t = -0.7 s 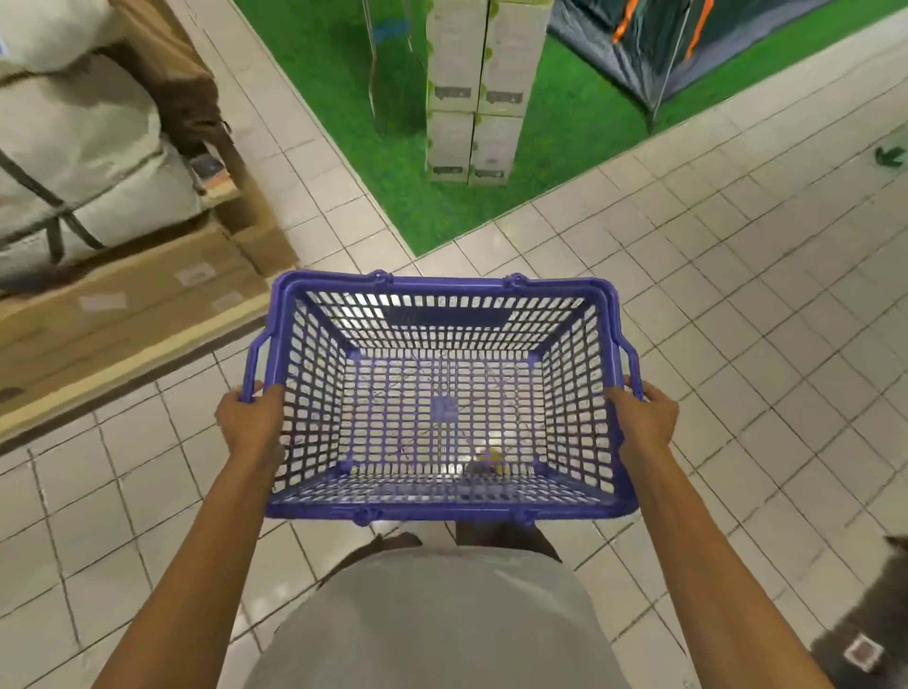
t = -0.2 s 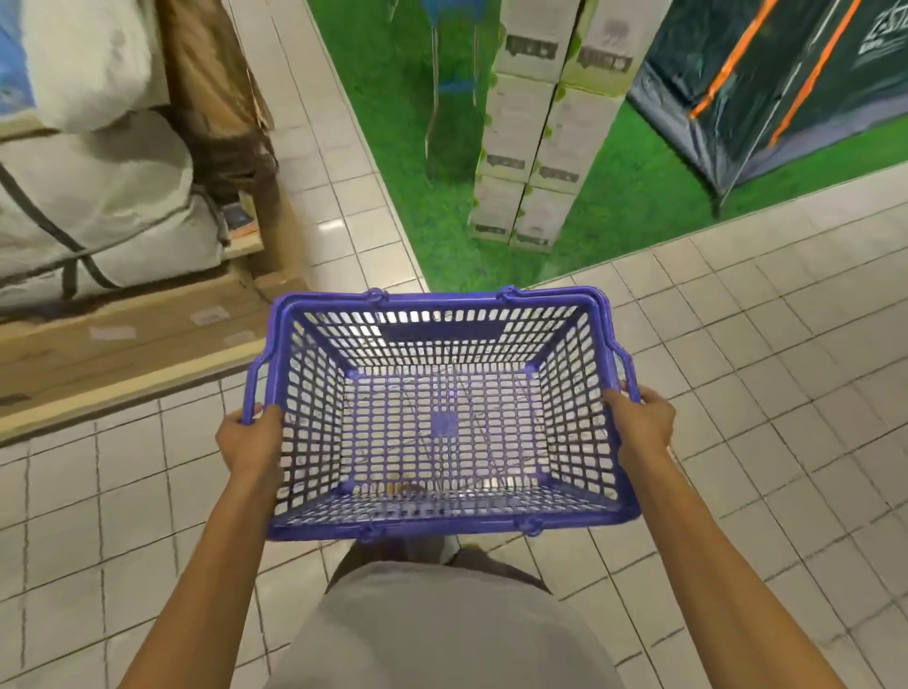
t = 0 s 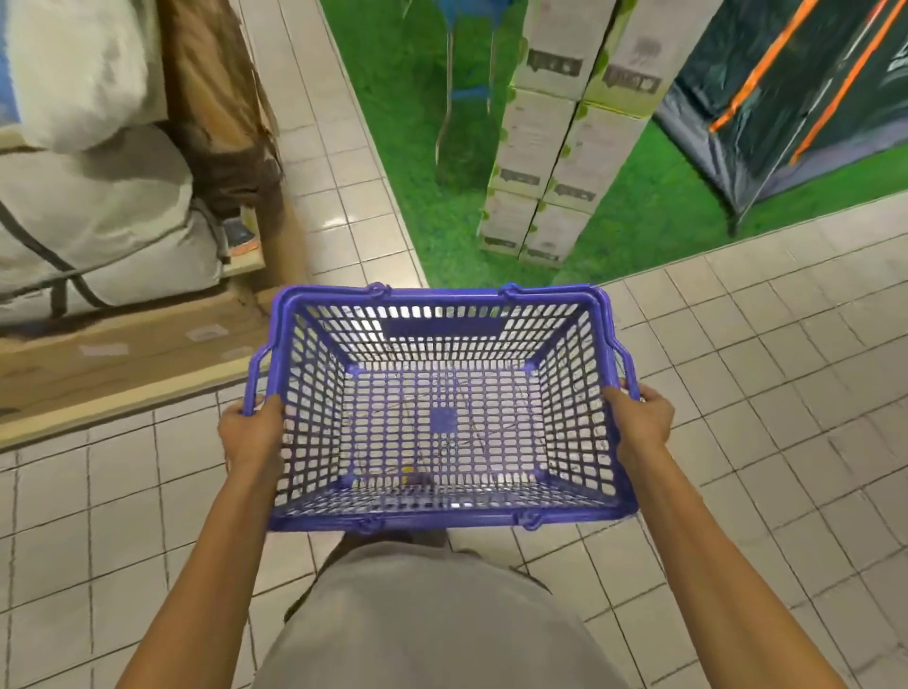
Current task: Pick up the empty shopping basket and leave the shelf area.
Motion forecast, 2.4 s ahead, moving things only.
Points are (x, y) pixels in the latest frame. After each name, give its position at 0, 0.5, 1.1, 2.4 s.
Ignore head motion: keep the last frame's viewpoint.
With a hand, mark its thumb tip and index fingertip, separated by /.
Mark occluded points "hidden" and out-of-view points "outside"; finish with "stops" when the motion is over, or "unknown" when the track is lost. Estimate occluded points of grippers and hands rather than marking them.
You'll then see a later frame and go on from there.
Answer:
purple plastic shopping basket: (444, 408) (436, 273) (433, 188) (425, 246)
left hand: (274, 398)/(266, 399) (289, 271)/(285, 275) (317, 202)/(310, 208) (363, 268)/(359, 268)
right hand: (602, 387)/(620, 386) (570, 254)/(577, 253) (536, 160)/(541, 157) (485, 231)/(485, 224)

